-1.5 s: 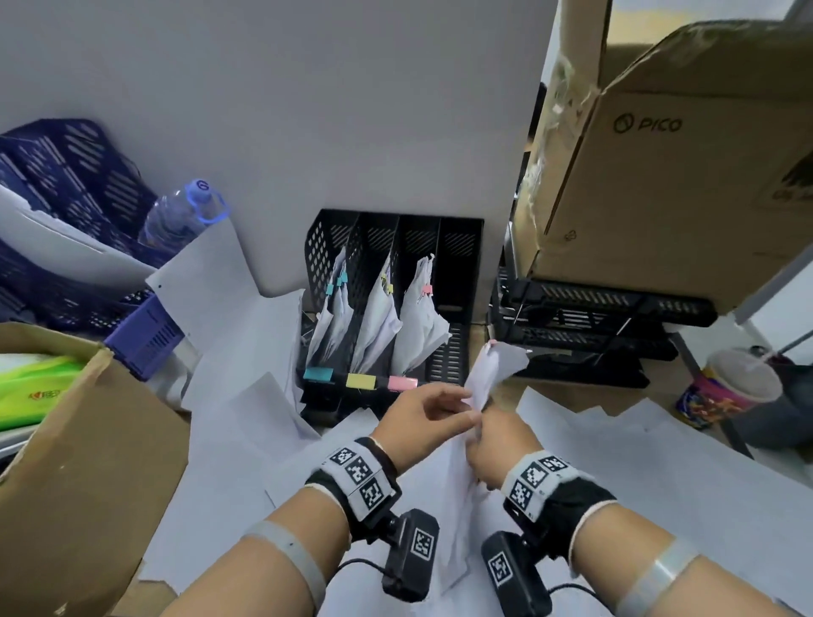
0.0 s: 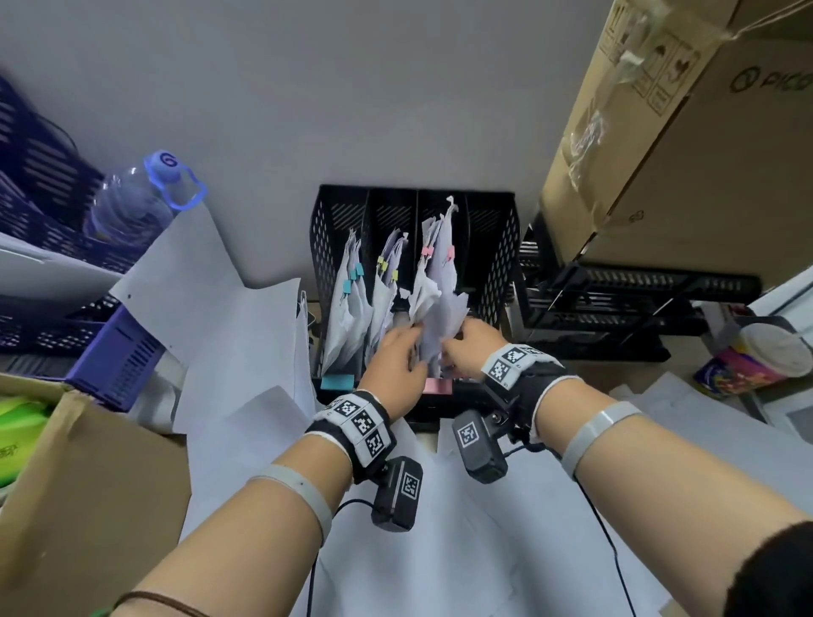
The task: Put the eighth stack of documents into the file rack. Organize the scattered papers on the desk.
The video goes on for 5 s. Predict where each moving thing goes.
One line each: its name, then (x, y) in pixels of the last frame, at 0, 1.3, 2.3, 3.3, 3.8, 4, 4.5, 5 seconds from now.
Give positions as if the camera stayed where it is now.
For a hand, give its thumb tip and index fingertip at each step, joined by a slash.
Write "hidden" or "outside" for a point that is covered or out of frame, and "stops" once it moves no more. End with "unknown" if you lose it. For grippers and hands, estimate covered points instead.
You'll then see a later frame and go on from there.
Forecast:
document stack with pink clip: (440, 299) (457, 304) stops
bunch of white paper sheets: (229, 331) (242, 361) (251, 298) (598, 474) (579, 503) (372, 570) stops
left hand: (422, 361)/(429, 329) (237, 466)/(231, 446) (162, 300)/(175, 313) (452, 418)/(460, 422) (480, 493)/(469, 473) (418, 468)/(418, 457) (243, 485)/(228, 462) (235, 492)/(233, 480)
right hand: (447, 339)/(443, 349) (308, 423)/(314, 425) (300, 360)/(307, 371) (699, 453)/(707, 490) (662, 499)/(677, 488) (553, 468)/(550, 469) (319, 471)/(310, 445) (276, 421)/(283, 401)

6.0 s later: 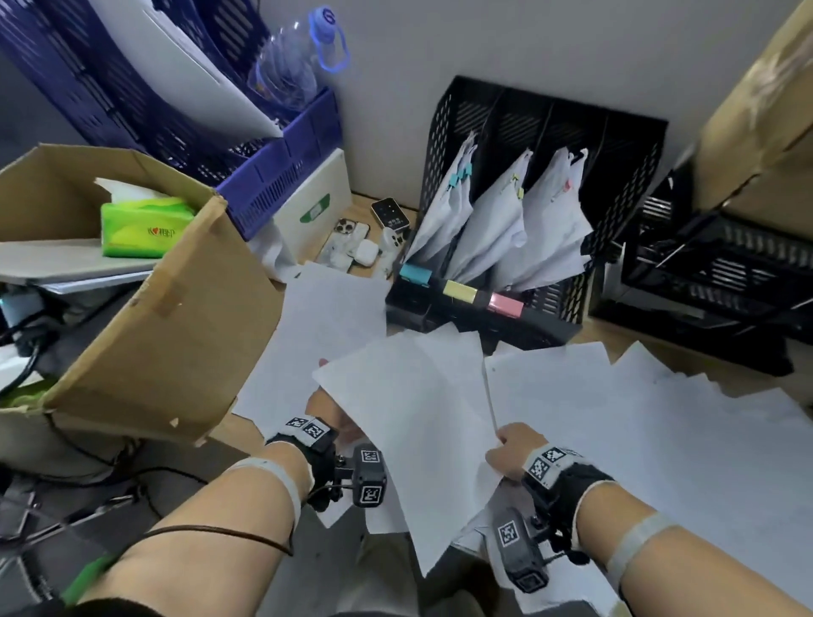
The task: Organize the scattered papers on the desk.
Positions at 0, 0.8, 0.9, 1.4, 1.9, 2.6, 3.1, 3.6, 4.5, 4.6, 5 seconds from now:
bunch of white paper sheets: (413, 426) (428, 425) (427, 424) (366, 397) (316, 395) (306, 373) (323, 362) (325, 374) (328, 348) (324, 348) (315, 345)
left hand: (337, 360)/(360, 392) (396, 412)/(387, 419) (408, 407)/(385, 404) (319, 410)/(317, 414) (288, 425)/(267, 427) (259, 380)/(260, 382) (277, 379)/(283, 381) (275, 403)/(276, 405) (291, 339)/(294, 326) (289, 341)/(289, 325) (294, 357)/(286, 330)
right hand: (493, 453)/(499, 447) (479, 455)/(492, 454) (479, 450)/(493, 447) (441, 415)/(453, 390) (394, 387)/(398, 350) (421, 362)/(389, 346) (368, 383)/(383, 391) (422, 366)/(414, 356) (392, 377)/(394, 368) (383, 368)/(389, 355) (352, 343)/(377, 340)

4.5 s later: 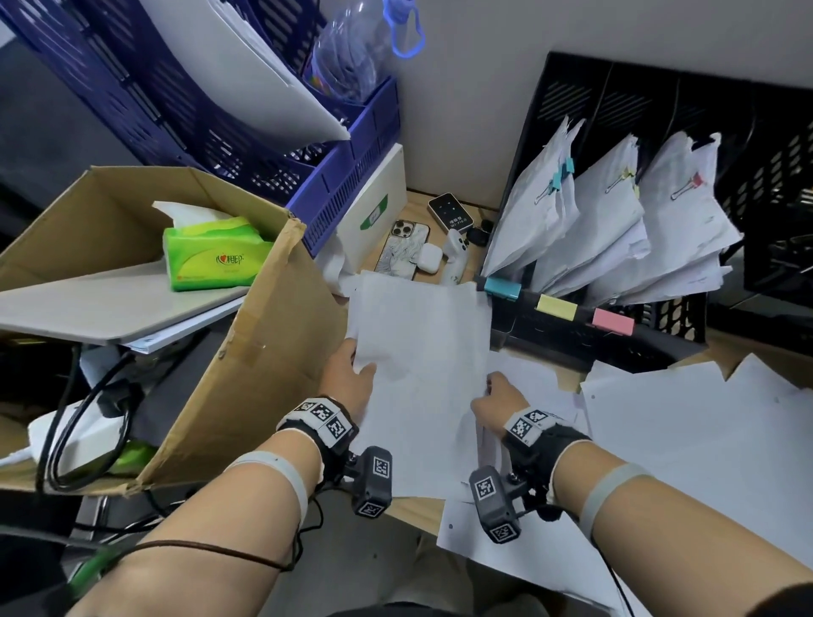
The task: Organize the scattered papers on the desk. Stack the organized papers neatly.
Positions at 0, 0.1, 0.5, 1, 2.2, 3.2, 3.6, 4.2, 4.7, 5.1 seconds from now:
bunch of white paper sheets: (419, 382) (417, 381) (406, 379) (411, 388) (450, 320) outside (790, 502) (804, 484) (811, 506) outside
left hand: (369, 365)/(369, 349) (366, 367)/(362, 348) (370, 383)/(356, 351) (369, 390)/(354, 360) (428, 316)/(406, 300) (693, 467)/(679, 431) (722, 482)/(684, 453) (746, 501)/(718, 447) (757, 515)/(756, 499) (776, 517)/(743, 485)
right hand: (481, 404)/(480, 392) (471, 395)/(472, 377) (434, 367)/(456, 359) (440, 375)/(469, 362) (497, 355)/(497, 331) outside outside outside outside outside

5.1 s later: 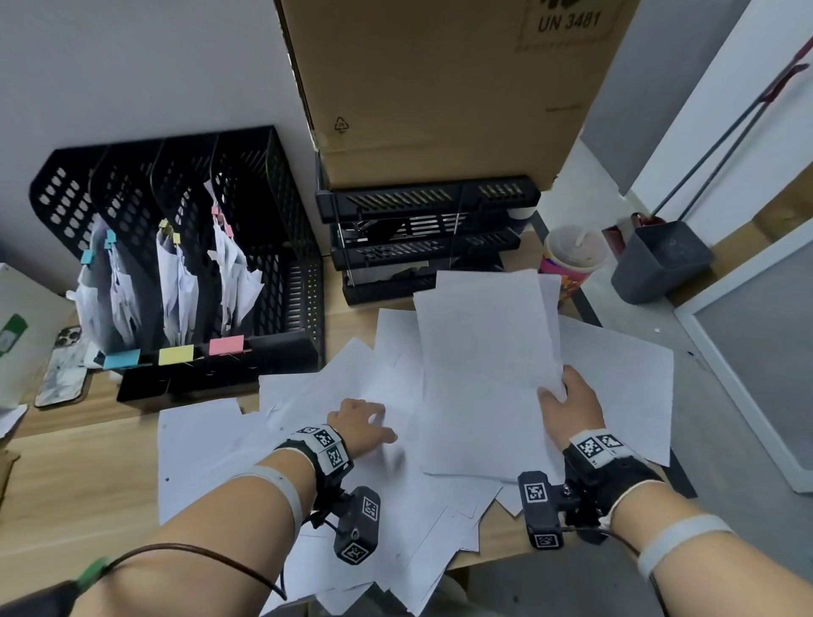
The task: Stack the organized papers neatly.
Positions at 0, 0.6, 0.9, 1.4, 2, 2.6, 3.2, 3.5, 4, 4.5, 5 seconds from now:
bunch of white paper sheets: (489, 375) (388, 438) (365, 460) (374, 317) (404, 370) (272, 428) (21, 539) (47, 503) stops
bunch of white paper sheets: (400, 490) (400, 490) (400, 490) (400, 490) (400, 490) (400, 490) (400, 490) (400, 490) (430, 406) (424, 405) (437, 411)
left hand: (395, 436)/(386, 421) (339, 468)/(309, 493) (329, 474)/(310, 479) (336, 354)/(327, 339) (365, 385)/(355, 362) (223, 443)/(222, 434) outside (151, 482)/(155, 467) (333, 429)/(326, 394) (373, 417)/(352, 412) (338, 470)/(350, 449)
right hand: (547, 389)/(544, 383) (446, 400)/(446, 386) (418, 420)/(411, 400) (435, 341)/(427, 306) (451, 380)/(449, 367) (341, 406)/(322, 404) (104, 545)/(87, 535) (236, 489)/(225, 485) (472, 459)/(504, 440) (473, 435)/(475, 441) (504, 439)/(494, 435)

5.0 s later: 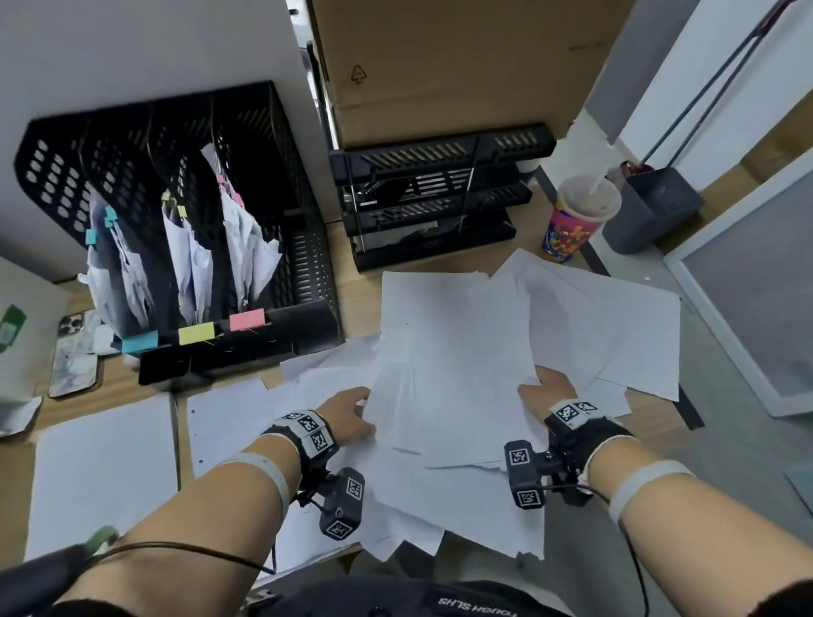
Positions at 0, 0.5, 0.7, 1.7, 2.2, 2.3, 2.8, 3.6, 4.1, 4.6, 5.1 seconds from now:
bunch of white paper sheets: (455, 369) (471, 380) (446, 404) (388, 448) (387, 473) (389, 471) (448, 409) (468, 384) (436, 379) (435, 246) (471, 308)
left hand: (373, 431)/(381, 411) (327, 387)/(339, 381) (329, 387)/(341, 380) (280, 413)/(269, 416) (311, 440)/(310, 427) (311, 432)/(311, 422) (354, 401)/(341, 390) (383, 423)/(377, 401) (403, 388)/(392, 381) (405, 287)/(383, 281) (434, 289)/(414, 260)
right hand: (530, 388)/(518, 386) (534, 397)/(528, 383) (533, 404)/(526, 408) (424, 393)/(414, 390) (412, 414)/(391, 401) (411, 416)/(400, 419) (496, 437)/(501, 442) (531, 420)/(525, 398) (493, 385)/(486, 378) (504, 304)/(499, 288) (524, 331)/(543, 297)

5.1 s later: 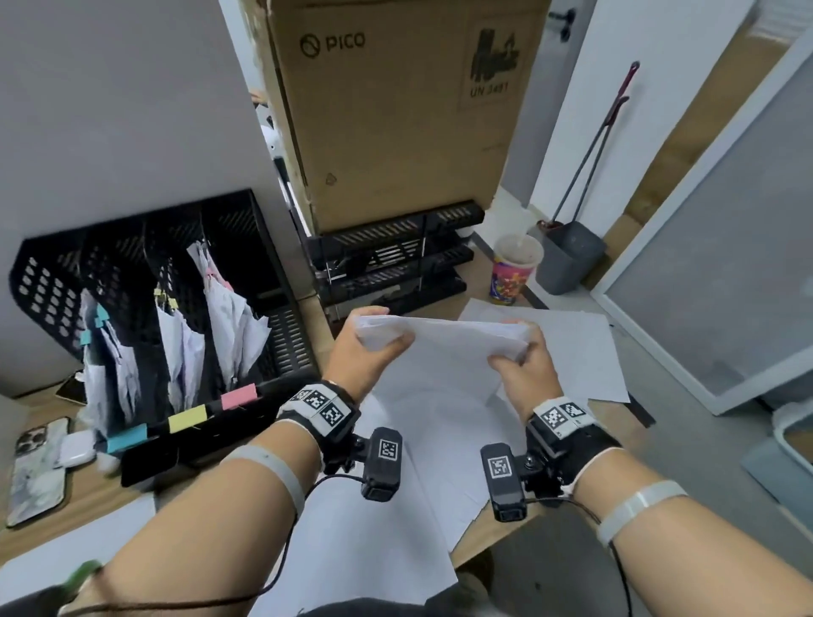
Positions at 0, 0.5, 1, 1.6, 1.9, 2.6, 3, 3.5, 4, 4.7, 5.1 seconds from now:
bunch of white paper sheets: (442, 354) (430, 357) (365, 443) (330, 585) (328, 594) (250, 380) (284, 391) (285, 419) (142, 605) outside outside
left hand: (415, 333)/(392, 315) (386, 347)/(390, 344) (279, 425)/(276, 419) (236, 601)/(230, 596) (231, 601)/(234, 591) (163, 451)/(151, 436) (222, 425)/(214, 406) (217, 439)/(216, 421) outside/(15, 615) (242, 536)/(244, 522) (325, 479)/(318, 459)
right hand: (492, 358)/(501, 328) (479, 370)/(480, 373) (424, 388)/(418, 401) (350, 498)/(337, 491) (348, 504)/(330, 502) (325, 391)/(313, 379) (330, 423)/(333, 395) (328, 420)/(323, 410) (191, 573)/(183, 574) (354, 490)/(337, 493) (486, 476)/(483, 434)

